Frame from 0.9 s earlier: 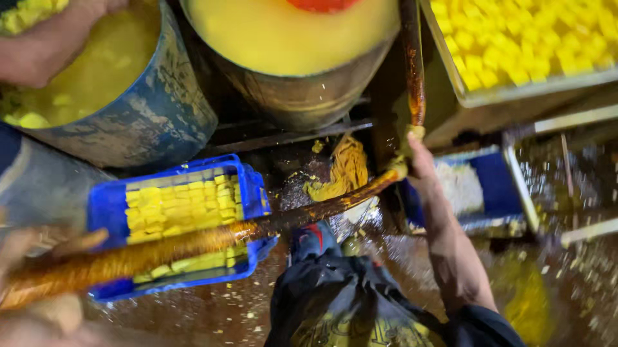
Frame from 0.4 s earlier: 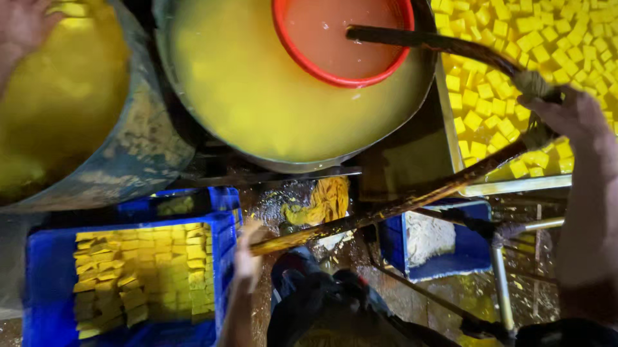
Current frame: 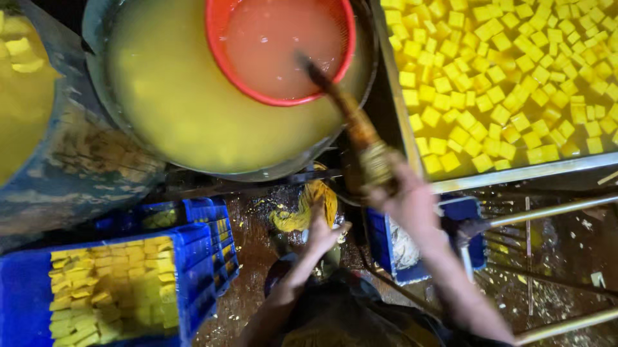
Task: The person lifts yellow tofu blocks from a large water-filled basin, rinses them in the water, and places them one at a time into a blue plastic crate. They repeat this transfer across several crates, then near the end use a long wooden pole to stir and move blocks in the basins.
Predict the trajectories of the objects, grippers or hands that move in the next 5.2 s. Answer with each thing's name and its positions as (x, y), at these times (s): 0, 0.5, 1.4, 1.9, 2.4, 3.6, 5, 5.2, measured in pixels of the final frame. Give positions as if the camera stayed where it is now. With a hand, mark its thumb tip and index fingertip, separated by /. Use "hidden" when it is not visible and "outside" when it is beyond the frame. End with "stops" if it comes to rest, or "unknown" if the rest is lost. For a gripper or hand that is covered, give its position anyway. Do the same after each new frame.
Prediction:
long bent brown pole with wrapped joint: (369, 166) (342, 194) (380, 168) (414, 242) (357, 322) (159, 175) stops
left hand: (348, 223)/(321, 194) (354, 227)/(340, 205) outside (231, 342)/(231, 328) outside/(186, 319) outside outside outside
right hand: (371, 188)/(391, 156) (347, 215)/(358, 174) (377, 192)/(382, 153) (485, 264)/(530, 239) (481, 249)/(507, 221) (271, 119)/(276, 112) (247, 99)/(250, 91) (247, 99)/(248, 90)

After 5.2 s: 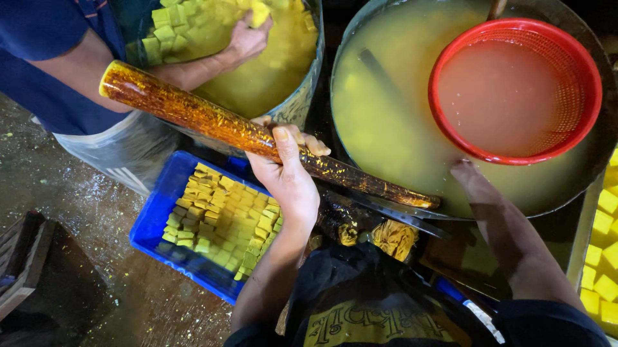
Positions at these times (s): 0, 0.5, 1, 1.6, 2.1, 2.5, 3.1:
long bent brown pole with wrapped joint: (333, 172) (337, 165) (360, 144) (384, 207) (456, 307) (566, 289) (500, 281)
left hand: (282, 131)/(270, 120) (286, 123)/(273, 113) (302, 76)/(295, 86) (142, 103)/(135, 73) (183, 131)/(209, 110) (305, 250)/(309, 239) (465, 291)/(457, 267)
right hand: (417, 139)/(421, 131) (417, 136)/(421, 127) (417, 135)/(422, 124) (434, 137)/(435, 129) (570, 249)/(573, 236) outside (496, 297)/(534, 274)

